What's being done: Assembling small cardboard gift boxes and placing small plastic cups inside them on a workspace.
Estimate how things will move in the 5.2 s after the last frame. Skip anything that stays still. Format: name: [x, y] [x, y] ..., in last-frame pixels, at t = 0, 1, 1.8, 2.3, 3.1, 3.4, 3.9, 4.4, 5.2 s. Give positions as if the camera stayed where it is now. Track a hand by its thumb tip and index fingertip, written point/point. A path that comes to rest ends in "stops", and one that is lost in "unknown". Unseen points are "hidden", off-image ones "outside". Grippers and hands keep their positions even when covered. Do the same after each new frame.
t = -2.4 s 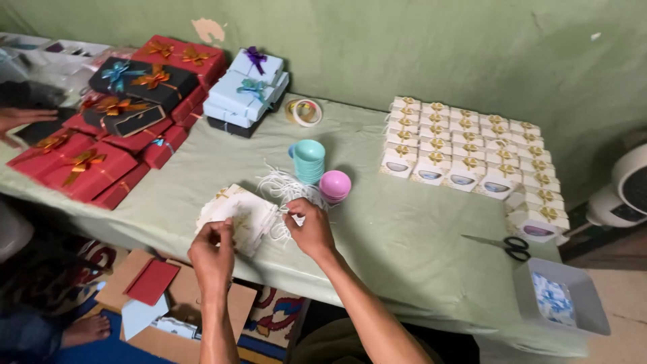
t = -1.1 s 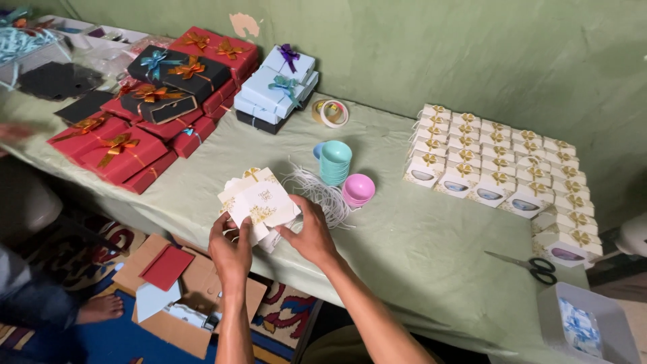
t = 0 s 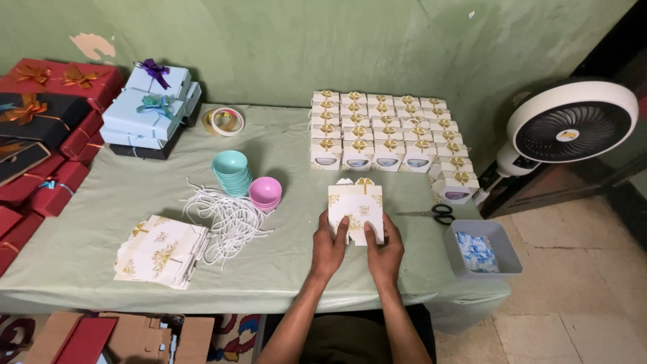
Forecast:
left hand: [345, 218]/[336, 210] [346, 216]/[357, 234] [336, 220]/[343, 237] [340, 216]/[348, 237] [336, 218]/[332, 207] [334, 216]/[328, 207] [327, 213]/[327, 204] [324, 215]/[326, 201] [337, 224]/[337, 208]
right hand: [367, 224]/[382, 214] [363, 222]/[367, 221] [383, 214]/[373, 235] [382, 215]/[371, 237] [378, 225]/[376, 212] [372, 230]/[372, 211] [357, 238]/[363, 213] [370, 238]/[373, 211] [368, 231]/[381, 214]

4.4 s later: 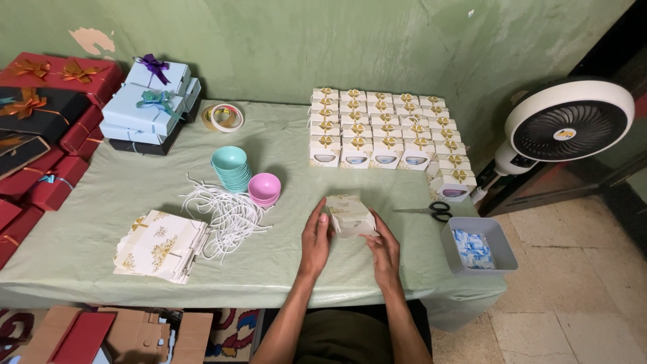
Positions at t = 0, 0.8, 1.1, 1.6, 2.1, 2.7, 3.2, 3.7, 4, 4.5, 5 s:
left hand: [322, 212]/[324, 198] [335, 222]/[335, 206] [339, 220]/[335, 206] [343, 220]/[327, 197] [349, 221]/[348, 197] [346, 217]/[341, 200] [347, 219]/[347, 197] [347, 214]/[340, 187] [356, 237]/[329, 186] [360, 242]/[338, 190] [345, 230]/[342, 191]
right hand: [368, 236]/[371, 209] [366, 229]/[379, 212] [368, 225]/[382, 210] [365, 223]/[387, 196] [364, 223]/[370, 201] [366, 221]/[375, 205] [364, 223]/[371, 199] [364, 225]/[376, 198] [357, 225]/[382, 199] [344, 233]/[369, 200] [369, 216]/[385, 201]

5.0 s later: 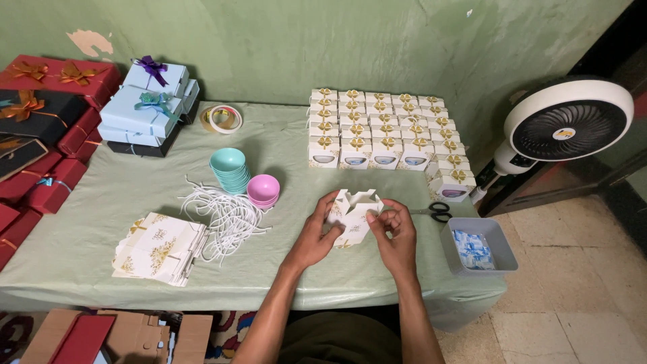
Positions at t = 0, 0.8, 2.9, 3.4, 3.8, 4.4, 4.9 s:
white and gold cardboard gift box: [355, 216] [344, 232] hidden hidden outside outside hidden
white and gold cardboard gift box: [160, 247] [160, 247] [160, 247] [160, 247] [160, 247] [157, 250] [238, 229]
left hand: [345, 231]/[341, 192] [333, 222]/[341, 220] [172, 353]/outside [138, 268]/[127, 275] [155, 257]/[134, 270] [132, 269]/[120, 269] [220, 246]/[214, 237]
right hand: [368, 217]/[384, 202] [354, 231]/[377, 218] [358, 242]/[361, 240] [353, 241]/[355, 241] [248, 237]/[253, 229] [195, 243]/[200, 224] [271, 237]/[271, 221]

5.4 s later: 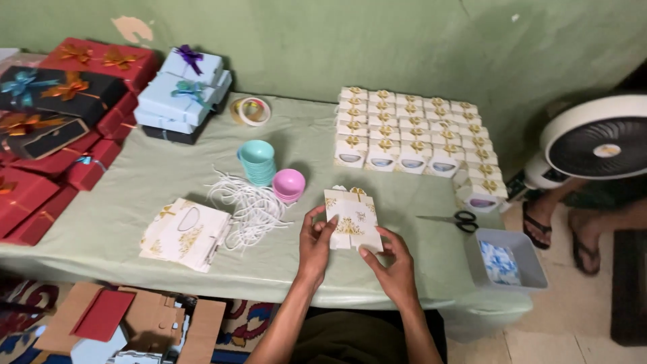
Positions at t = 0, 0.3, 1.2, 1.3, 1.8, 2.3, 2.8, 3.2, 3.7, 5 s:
white and gold cardboard gift box: [352, 217] [360, 217] [366, 216] [367, 216] [368, 222] [370, 227] [371, 228] [372, 230] [359, 217] [375, 230]
left hand: [334, 218]/[327, 208] [345, 218]/[335, 202] [367, 229]/[357, 205] [369, 231]/[361, 207] [371, 231]/[339, 204] [360, 218]/[363, 228] [353, 211]/[359, 235] [351, 218]/[357, 239] [335, 214]/[346, 214] [370, 240]/[352, 209]
right hand: [364, 249]/[376, 228] [364, 250]/[380, 227] [385, 242]/[382, 225] [387, 239]/[380, 223] [378, 227]/[373, 225] [367, 233]/[370, 235] [377, 225]/[373, 235] [385, 222]/[380, 228] [382, 235]/[381, 219] [387, 212]/[388, 198]

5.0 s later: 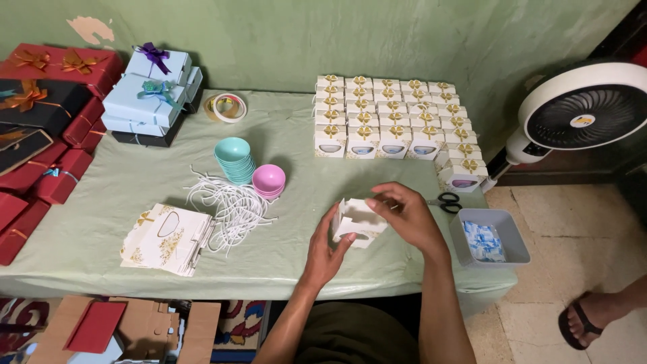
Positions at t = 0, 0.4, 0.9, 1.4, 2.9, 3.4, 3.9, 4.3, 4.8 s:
left hand: [355, 233]/[336, 203] [352, 230]/[334, 200] [348, 224]/[343, 197] [341, 214]/[344, 207] [346, 210]/[351, 204] [356, 217]/[353, 208] [357, 217]/[358, 209] [359, 222]/[357, 212] [357, 225]/[357, 214]
right hand: [370, 204]/[371, 190] [372, 220]/[367, 198] [372, 221]/[369, 202] [374, 219]/[371, 203] [371, 213]/[357, 194] [382, 208]/[373, 194] [367, 211]/[363, 195] [367, 212]/[369, 200] [367, 212]/[370, 201]

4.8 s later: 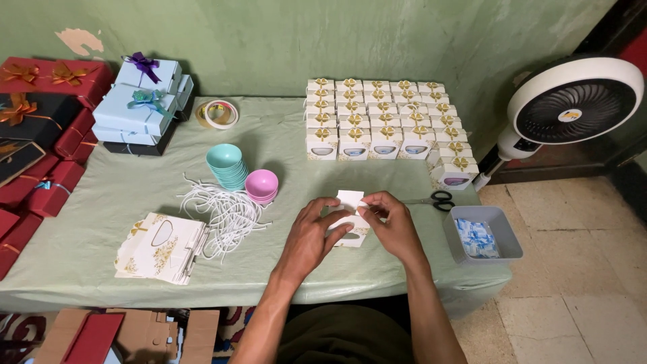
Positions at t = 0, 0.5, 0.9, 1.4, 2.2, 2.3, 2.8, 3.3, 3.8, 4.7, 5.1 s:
left hand: [350, 226]/[349, 215] [351, 227]/[351, 217] [352, 228]/[351, 218] [350, 228]/[351, 211] [336, 215]/[339, 212] [336, 215]/[338, 210] [336, 215]/[343, 210] [336, 231]/[337, 216] [326, 216]/[320, 203] [332, 214]/[331, 205] [334, 216]/[335, 207]
right hand: [359, 213]/[362, 202] [360, 212]/[357, 204] [359, 215]/[357, 205] [353, 224]/[354, 208] [350, 235]/[343, 217] [350, 235]/[343, 218] [349, 235]/[343, 216] [350, 233]/[344, 216] [349, 233]/[347, 210] [354, 213]/[369, 201] [358, 217]/[369, 201]

